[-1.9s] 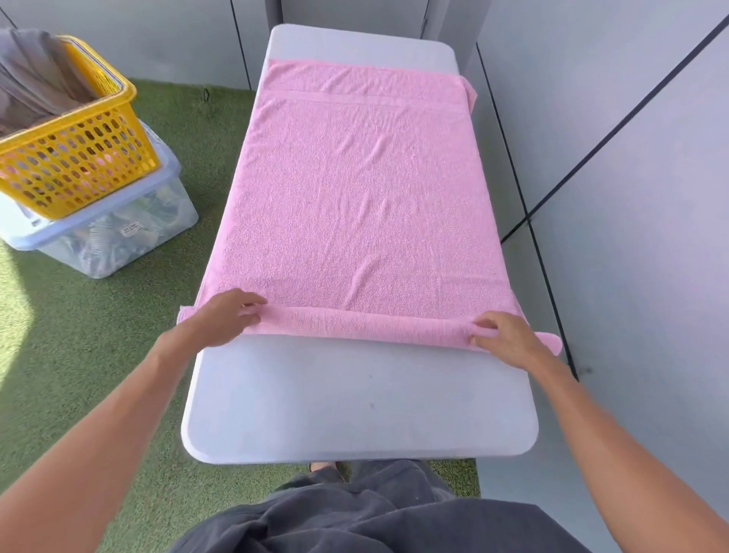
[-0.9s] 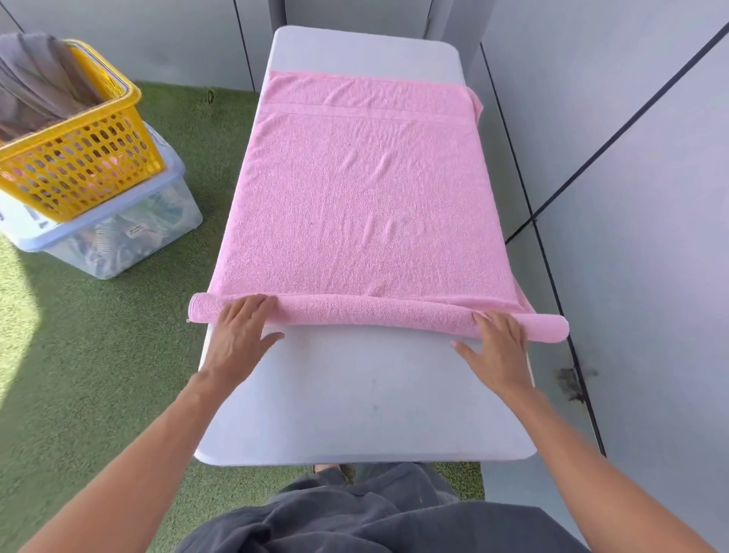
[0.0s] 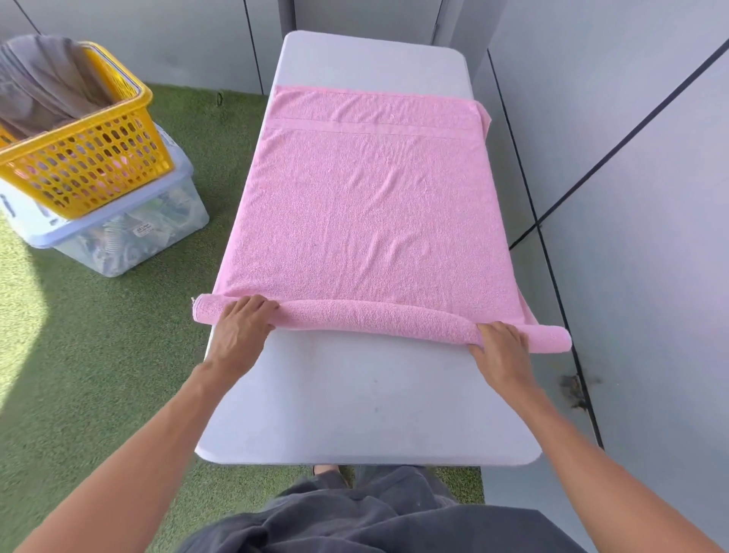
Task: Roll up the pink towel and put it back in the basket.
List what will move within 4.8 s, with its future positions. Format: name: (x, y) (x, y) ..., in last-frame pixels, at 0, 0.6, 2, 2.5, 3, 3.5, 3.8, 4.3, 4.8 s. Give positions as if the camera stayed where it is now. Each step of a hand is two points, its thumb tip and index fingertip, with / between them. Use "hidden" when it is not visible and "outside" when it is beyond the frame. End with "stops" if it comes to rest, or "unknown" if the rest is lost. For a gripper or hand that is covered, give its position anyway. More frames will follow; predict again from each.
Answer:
pink towel: (374, 219) (374, 222) (375, 236) (374, 236) (375, 235) (375, 246) (375, 251) (375, 248) (375, 258)
left hand: (266, 334)/(271, 310) (295, 335)/(288, 314) (267, 319)/(274, 311) (265, 333)/(275, 314) (269, 337)/(275, 305) (263, 318)/(275, 305) (272, 350)/(276, 321) (286, 330)/(284, 307) (269, 310)/(280, 297)
right hand: (473, 350)/(481, 340) (471, 353)/(482, 325) (483, 342)/(479, 329) (476, 354)/(479, 338) (472, 352)/(478, 321) (484, 337)/(478, 326) (465, 375)/(475, 345) (451, 351)/(465, 323) (469, 331)/(472, 317)

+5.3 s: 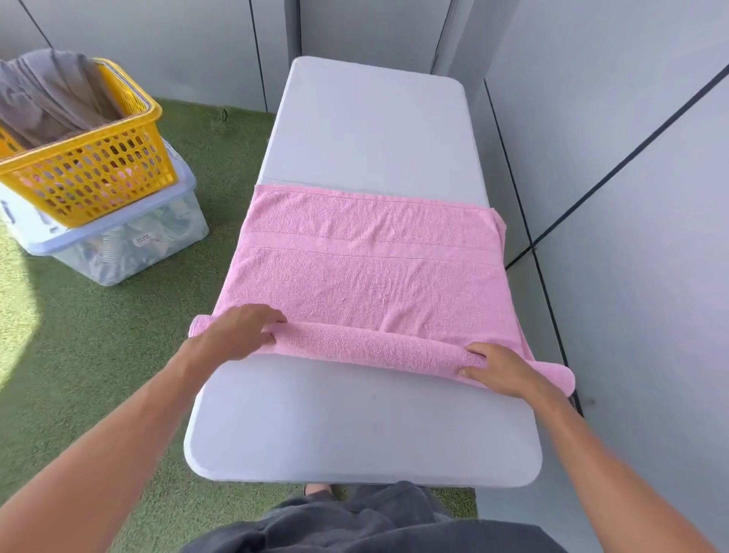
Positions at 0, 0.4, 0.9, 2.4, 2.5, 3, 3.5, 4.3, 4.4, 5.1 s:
pink towel: (374, 285) (373, 281) (374, 287) (377, 303) (377, 303) (376, 309) (378, 312) (376, 324) (377, 336) (375, 347)
left hand: (273, 336)/(284, 319) (289, 345)/(288, 324) (287, 332)/(286, 323) (269, 359)/(277, 320) (271, 349)/(280, 320) (275, 360)/(281, 320) (285, 345)/(290, 307) (276, 337)/(290, 308) (273, 344)/(289, 319) (268, 339)/(284, 318)
right hand: (458, 371)/(460, 354) (449, 367)/(458, 338) (453, 349)/(456, 332) (446, 371)/(456, 339) (450, 368)/(456, 342) (443, 368)/(445, 334) (436, 354)/(445, 321) (445, 355)/(449, 329) (445, 363)/(449, 343) (456, 353)/(455, 331)

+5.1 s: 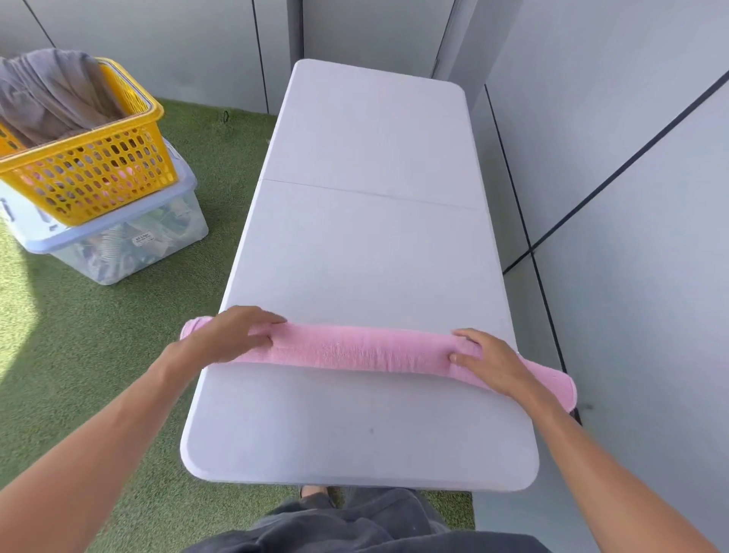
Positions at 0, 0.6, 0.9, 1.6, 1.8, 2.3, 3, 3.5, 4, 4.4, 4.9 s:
pink towel: (374, 349) (372, 319) (361, 308) (378, 354) (379, 355) (339, 338) outside outside outside (16, 130) (23, 101)
left hand: (266, 340)/(283, 319) (276, 329)/(268, 303) (343, 361)/(319, 367) (386, 391)/(353, 382) (386, 393)/(355, 390) (331, 375)/(312, 388) outside outside outside outside (28, 99)/(12, 87)
right hand: (454, 356)/(453, 334) (466, 352)/(485, 337) (401, 357)/(421, 337) (405, 368)/(415, 359) (377, 422)/(415, 357) (333, 403)/(379, 345) (23, 308)/(88, 256) outside/(30, 116) (6, 115)/(14, 93) (62, 149)/(59, 148) (45, 79)/(40, 73)

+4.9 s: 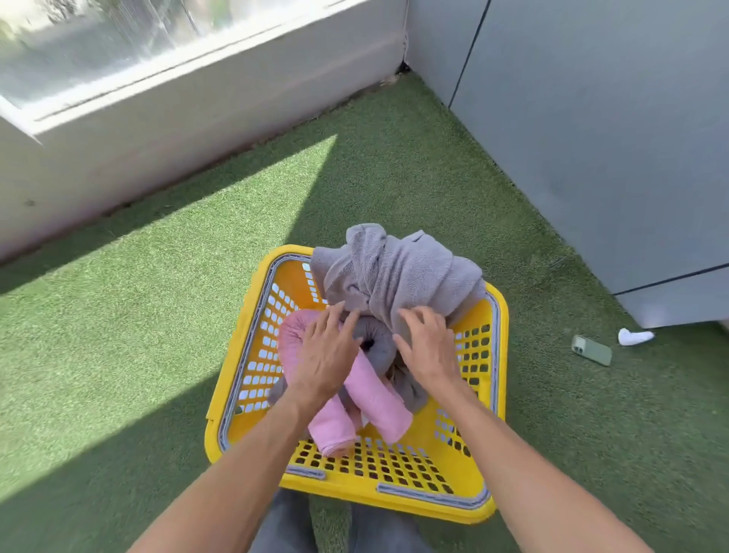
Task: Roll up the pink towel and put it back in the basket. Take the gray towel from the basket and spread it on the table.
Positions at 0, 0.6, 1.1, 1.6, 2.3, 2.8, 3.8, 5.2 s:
gray towel: (416, 274) (400, 276) (427, 299) (489, 298) outside outside outside outside
left hand: (355, 348)/(353, 317) (415, 306)/(402, 306) (436, 283)/(436, 285) outside unknown
right hand: (396, 338)/(400, 313) (427, 288)/(433, 286) (459, 263)/(460, 266) outside unknown

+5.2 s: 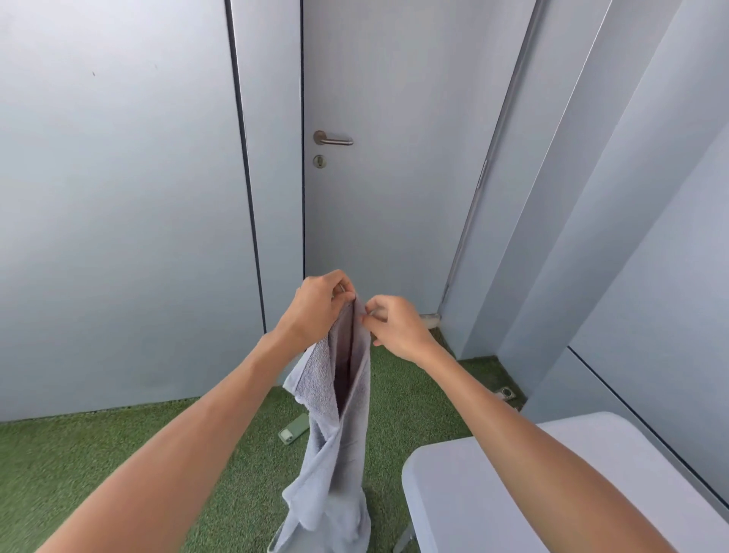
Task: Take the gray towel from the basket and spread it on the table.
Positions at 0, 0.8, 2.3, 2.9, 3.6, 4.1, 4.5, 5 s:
gray towel: (336, 428) (337, 421) (328, 450) (310, 472) (304, 529) (375, 518) (447, 410) (521, 423)
left hand: (349, 294)/(350, 296) (345, 322)/(352, 302) (327, 366)/(331, 343) (308, 378)/(311, 363) (345, 427)/(348, 431) (392, 430)/(399, 431) (407, 396)/(418, 401) (422, 438)/(427, 442)
right hand: (360, 314)/(361, 319) (364, 307)/(370, 318) (353, 347)/(353, 348) (364, 367)/(347, 342) (373, 447)/(369, 425) (439, 399)/(437, 407) (553, 346)/(552, 352) (632, 407)/(633, 413)

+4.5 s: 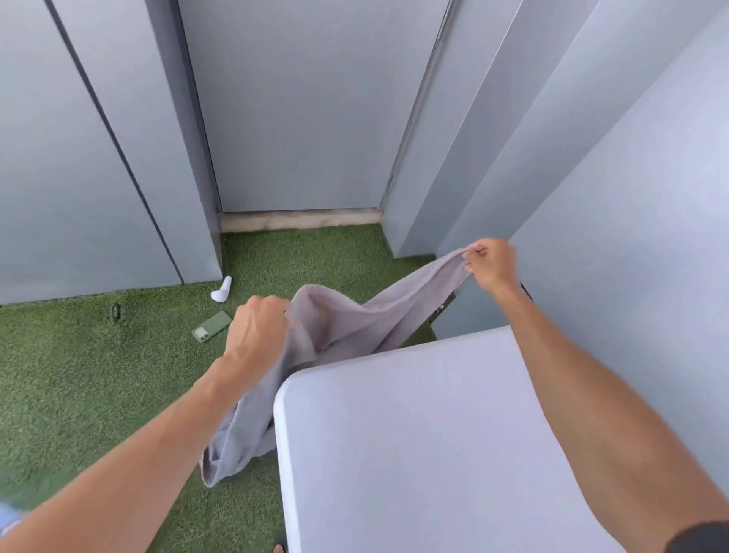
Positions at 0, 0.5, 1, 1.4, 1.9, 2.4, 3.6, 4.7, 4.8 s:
gray towel: (325, 336) (420, 342) (419, 344) (418, 358) (434, 399) (469, 501) outside outside outside
left hand: (271, 322)/(284, 328) (299, 363)/(304, 367) (298, 379)/(301, 377) (290, 414)/(292, 408) (295, 494)/(298, 489) outside outside unknown
right hand: (471, 259)/(467, 266) (541, 323)/(540, 328) (539, 340)/(536, 343) (553, 357)/(553, 366) (588, 409)/(581, 408) (672, 550)/(662, 539) outside outside outside

